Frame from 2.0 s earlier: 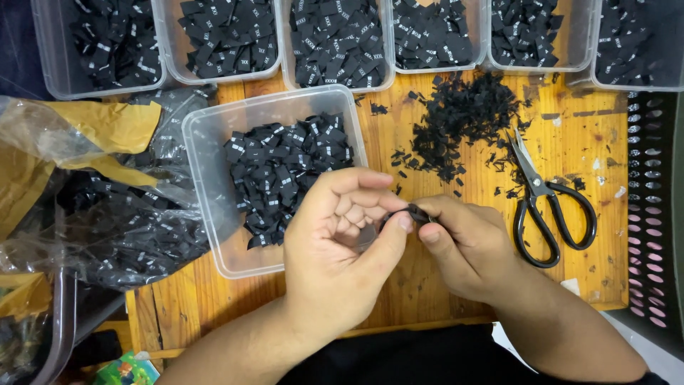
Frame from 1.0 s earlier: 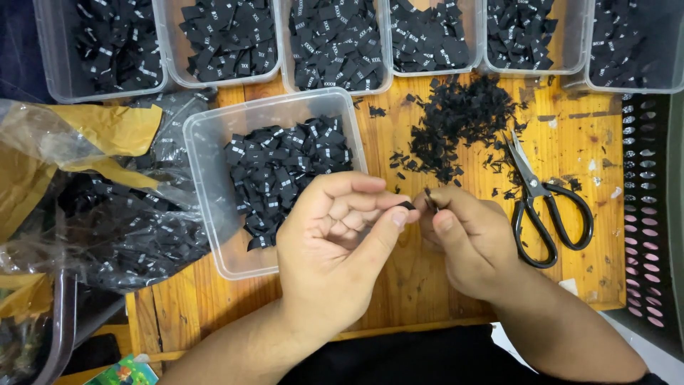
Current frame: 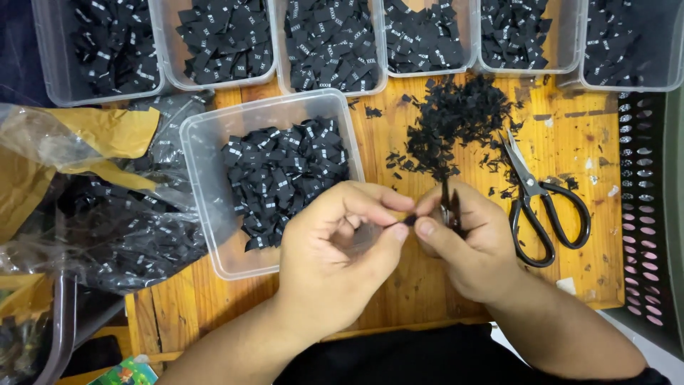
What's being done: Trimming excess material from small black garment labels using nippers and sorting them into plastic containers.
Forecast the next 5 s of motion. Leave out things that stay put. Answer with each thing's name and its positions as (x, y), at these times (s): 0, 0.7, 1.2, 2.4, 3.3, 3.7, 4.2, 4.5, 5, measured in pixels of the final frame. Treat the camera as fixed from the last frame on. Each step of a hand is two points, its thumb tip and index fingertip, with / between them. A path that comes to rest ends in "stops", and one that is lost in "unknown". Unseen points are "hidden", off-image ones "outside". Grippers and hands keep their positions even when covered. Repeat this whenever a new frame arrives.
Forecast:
small black thread nippers: (451, 210) (443, 217) (437, 222) (436, 224) (436, 222) (435, 223) (434, 226) (434, 228) (435, 233)
small black garment label: (409, 220) (388, 209) (395, 211) (398, 214) (388, 205) (391, 209) (395, 213) (399, 218) (400, 222)
left hand: (402, 228)/(391, 226) (396, 220)/(403, 196) (396, 221)/(398, 207) (397, 222)/(405, 211) (383, 213)/(393, 201) (387, 219)/(399, 207) (391, 219)/(404, 213) (395, 224)/(404, 218) (396, 227)/(401, 230)
right hand: (423, 224)/(420, 217) (435, 229)/(432, 201) (426, 235)/(425, 209) (423, 237)/(422, 213) (424, 235)/(423, 207) (425, 236)/(421, 208) (423, 241)/(419, 211) (423, 242)/(417, 212) (424, 249)/(419, 215)

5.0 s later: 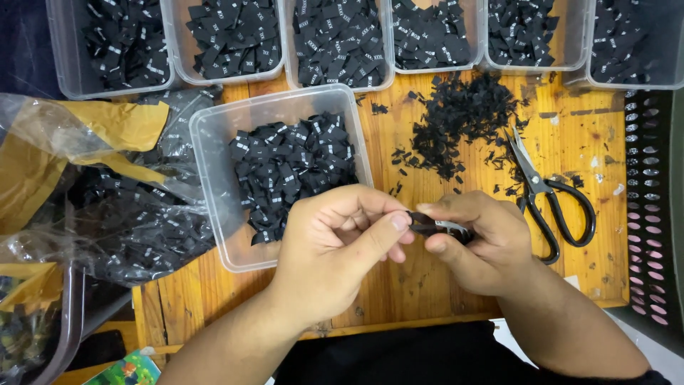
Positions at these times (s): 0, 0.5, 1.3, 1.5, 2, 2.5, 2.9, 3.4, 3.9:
left hand: (405, 219)/(410, 223) (406, 224)/(411, 233) (407, 227)/(412, 233) (403, 223)/(408, 230) (406, 227)/(411, 230) (403, 225)/(407, 224) (406, 224)/(408, 215) (406, 222)/(406, 211) (405, 216)/(401, 204)
right hand: (431, 243)/(426, 209) (430, 251)/(428, 214) (430, 249)/(430, 219) (432, 244)/(432, 211) (432, 247)/(429, 214) (434, 241)/(434, 213) (432, 241)/(435, 208) (437, 231)/(440, 200) (428, 235)/(435, 199)

